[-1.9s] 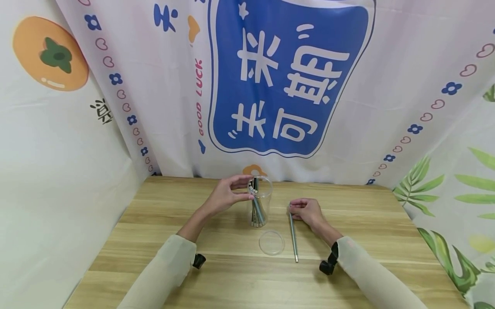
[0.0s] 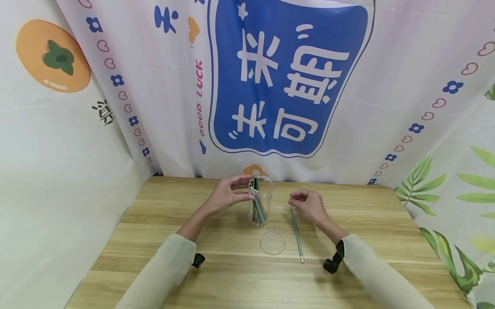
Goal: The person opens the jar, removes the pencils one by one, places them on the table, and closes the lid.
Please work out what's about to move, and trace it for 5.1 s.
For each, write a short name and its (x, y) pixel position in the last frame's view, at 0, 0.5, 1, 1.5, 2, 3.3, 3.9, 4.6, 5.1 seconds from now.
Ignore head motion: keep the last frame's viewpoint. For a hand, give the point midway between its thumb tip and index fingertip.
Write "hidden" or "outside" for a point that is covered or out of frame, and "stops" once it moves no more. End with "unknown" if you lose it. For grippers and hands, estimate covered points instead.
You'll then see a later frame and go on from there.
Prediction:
right hand: (283, 199) (281, 187) (272, 181) (260, 183) (254, 189) (254, 193) (253, 194) (251, 192) (249, 187)

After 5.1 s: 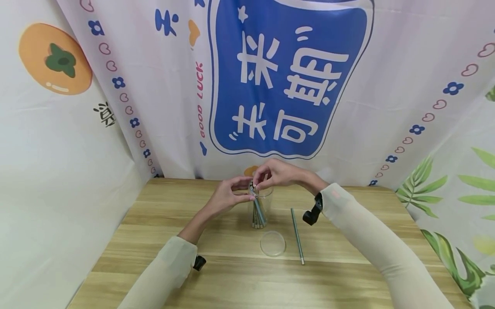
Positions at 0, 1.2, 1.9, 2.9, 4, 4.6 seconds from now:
yellow pencil: (258, 204) (262, 194) (265, 183) (273, 161) (299, 184) (307, 209)
right hand: (249, 189) (255, 172) (260, 163) (273, 139) (295, 157) (298, 181)

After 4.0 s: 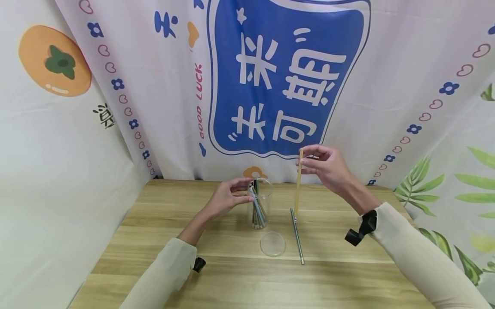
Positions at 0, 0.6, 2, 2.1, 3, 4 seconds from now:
yellow pencil: (299, 184) (307, 209) (307, 229) (307, 230) (303, 235) (303, 235)
right hand: (294, 157) (297, 181) (300, 203) (299, 204) (292, 209) (290, 212)

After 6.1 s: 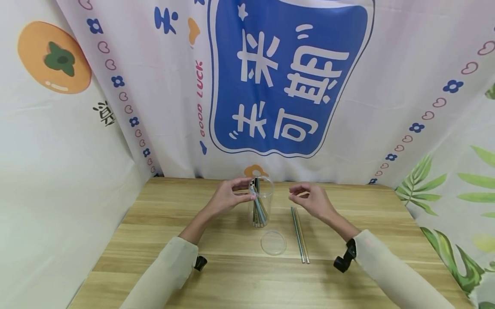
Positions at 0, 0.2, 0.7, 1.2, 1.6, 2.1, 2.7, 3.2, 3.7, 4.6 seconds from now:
yellow pencil: hidden hidden hidden hidden hidden hidden hidden (257, 203) (258, 201) (262, 193)
right hand: (282, 194) (277, 189) (263, 183) (252, 181) (249, 186) (247, 187) (247, 186) (247, 185) (250, 181) (257, 170)

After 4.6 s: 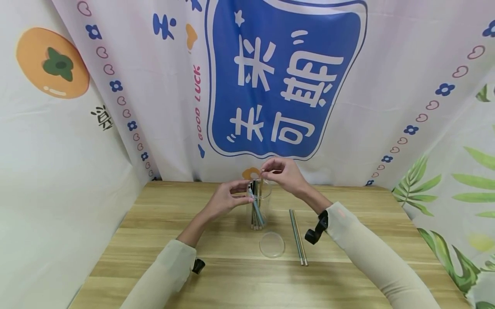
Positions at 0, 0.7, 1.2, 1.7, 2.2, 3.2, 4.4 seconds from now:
yellow pencil: (260, 195) (264, 180) (269, 172) (278, 160) (295, 161) (312, 193) (309, 229)
right hand: (255, 172) (263, 160) (275, 147) (287, 139) (302, 135) (309, 164) (301, 202)

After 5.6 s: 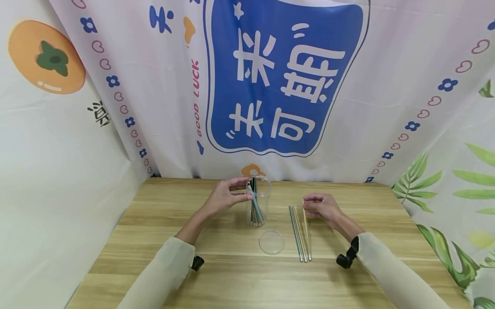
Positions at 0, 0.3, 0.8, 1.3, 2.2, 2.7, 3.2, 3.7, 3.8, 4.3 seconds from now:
right hand: (297, 201) (294, 203) (292, 206) (291, 208) (291, 210) (288, 198) (282, 188) (270, 182) (267, 181) (255, 181)

